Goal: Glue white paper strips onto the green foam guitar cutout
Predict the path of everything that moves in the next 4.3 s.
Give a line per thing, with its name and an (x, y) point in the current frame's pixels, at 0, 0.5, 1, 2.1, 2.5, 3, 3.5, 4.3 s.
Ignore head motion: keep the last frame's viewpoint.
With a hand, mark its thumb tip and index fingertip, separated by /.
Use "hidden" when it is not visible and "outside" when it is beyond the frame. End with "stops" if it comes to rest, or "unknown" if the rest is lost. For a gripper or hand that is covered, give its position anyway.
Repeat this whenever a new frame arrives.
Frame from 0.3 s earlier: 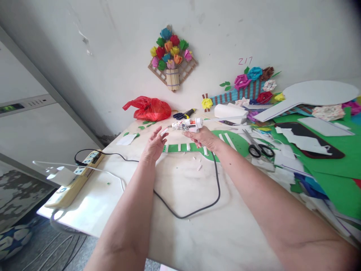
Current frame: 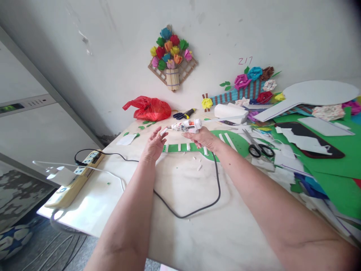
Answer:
white hot glue gun: (188, 126) (186, 126) (191, 118) (187, 126) (190, 122) (203, 111) (202, 111) (200, 112)
small white paper strip: (163, 132) (163, 132) (166, 132) (165, 132) (162, 131) (168, 139) (174, 146) (174, 146)
left hand: (160, 133)/(161, 128) (161, 134)/(161, 128) (163, 135)/(161, 127) (162, 135)/(161, 127) (159, 134)/(157, 127) (174, 149)/(175, 135) (176, 151)/(179, 138) (177, 152)/(181, 138)
right hand: (182, 136)/(190, 138) (180, 136)/(189, 139) (187, 126)/(193, 135) (181, 136)/(190, 138) (184, 131)/(191, 134) (196, 116)/(199, 124) (195, 115)/(198, 124) (193, 118)/(196, 126)

